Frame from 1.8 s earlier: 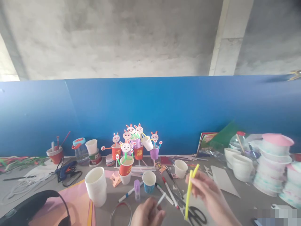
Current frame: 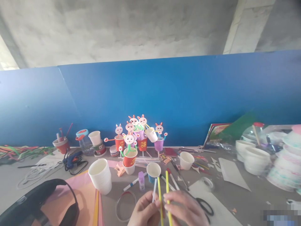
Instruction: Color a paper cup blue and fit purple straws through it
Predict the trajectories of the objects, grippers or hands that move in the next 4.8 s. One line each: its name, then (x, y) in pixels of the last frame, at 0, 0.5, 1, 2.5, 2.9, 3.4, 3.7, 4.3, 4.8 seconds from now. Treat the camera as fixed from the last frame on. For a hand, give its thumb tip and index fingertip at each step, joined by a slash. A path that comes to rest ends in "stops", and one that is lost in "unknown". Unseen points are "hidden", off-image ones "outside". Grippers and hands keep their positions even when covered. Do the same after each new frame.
white straw: (154, 193) (150, 192) (150, 192) (160, 200) (160, 199) (155, 195) (159, 199) (161, 200) (164, 205)
pair of yellow straws: (165, 200) (158, 198) (160, 201) (176, 203) (178, 200) (177, 207) (168, 209) (168, 211) (176, 199)
left hand: (160, 200)/(158, 205) (155, 201)/(156, 200) (158, 203)/(158, 202) (168, 206)/(168, 213) (168, 205)/(167, 209) (160, 198)/(164, 208) (167, 207)/(164, 214) (166, 206)/(166, 216) (173, 223)/(168, 223)

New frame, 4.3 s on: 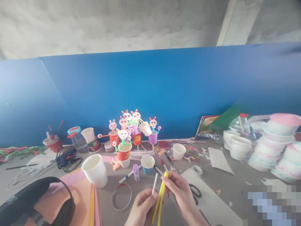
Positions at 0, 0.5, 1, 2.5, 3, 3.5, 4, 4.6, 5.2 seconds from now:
white straw: (154, 188) (157, 192) (160, 195) (130, 186) (137, 186) (137, 185) (139, 183) (145, 186) (143, 186)
pair of yellow straws: (160, 197) (168, 186) (170, 185) (141, 179) (149, 186) (149, 185) (150, 185) (157, 194) (156, 194)
single yellow straw: hidden hidden hidden hidden hidden (192, 142) (172, 194) (161, 195) (159, 195)
left hand: (158, 193)/(159, 202) (165, 207)/(161, 207) (167, 212)/(160, 212) (145, 187)/(146, 180) (150, 188)/(154, 188) (150, 187)/(154, 187) (152, 185)/(155, 192) (160, 195)/(160, 197) (159, 192)/(160, 196)
right hand: (162, 176)/(164, 183) (174, 166)/(174, 171) (177, 166)/(178, 171) (150, 193)/(153, 196) (194, 150)/(194, 147) (195, 146)/(195, 149) (179, 175)/(179, 181) (158, 173)/(158, 167) (156, 179)/(159, 186)

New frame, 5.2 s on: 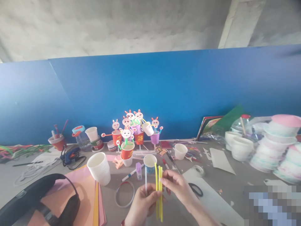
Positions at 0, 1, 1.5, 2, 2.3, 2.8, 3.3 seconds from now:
white straw: (146, 183) (153, 188) stops
pair of yellow straws: (159, 191) (164, 187) (165, 188) (165, 188) (163, 185) stops
single yellow straw: (162, 193) (168, 186) (169, 186) (168, 186) stops
left hand: (162, 190)/(162, 194) (167, 201)/(167, 204) (169, 203)/(168, 207) (168, 201)/(169, 205) (166, 198)/(168, 203) (167, 198)/(169, 202) (168, 197)/(171, 204)
right hand: (159, 177)/(162, 184) (169, 168)/(169, 178) (167, 170)/(167, 178) (164, 176)/(164, 180) (163, 178)/(162, 180) stops

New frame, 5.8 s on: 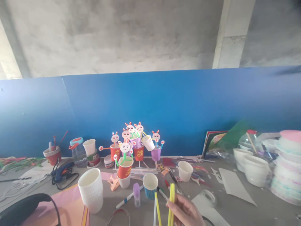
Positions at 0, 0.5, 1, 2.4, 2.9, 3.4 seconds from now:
white straw: hidden hidden hidden (145, 208) (156, 213) (159, 220)
pair of yellow straws: (165, 208) (163, 211) (162, 212) (152, 218) (163, 217) outside
single yellow straw: (173, 205) (172, 208) (174, 206) outside (167, 219) outside
right hand: (168, 199)/(168, 210) (166, 205)/(166, 212) (167, 201)/(168, 209) outside (162, 211)/(165, 225) (160, 217)/outside

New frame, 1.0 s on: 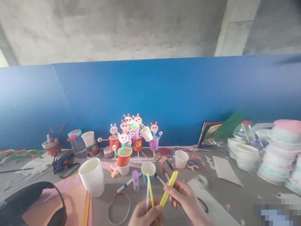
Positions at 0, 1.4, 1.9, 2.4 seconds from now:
white straw: hidden (144, 191) (153, 195) (156, 201)
pair of yellow straws: (159, 194) (150, 199) (160, 198) (162, 206)
single yellow straw: (170, 189) (167, 214) (163, 200) (166, 211)
right hand: (164, 185)/(164, 191) (162, 213)/(167, 214) (158, 194)/(161, 205) (157, 198)/(161, 207)

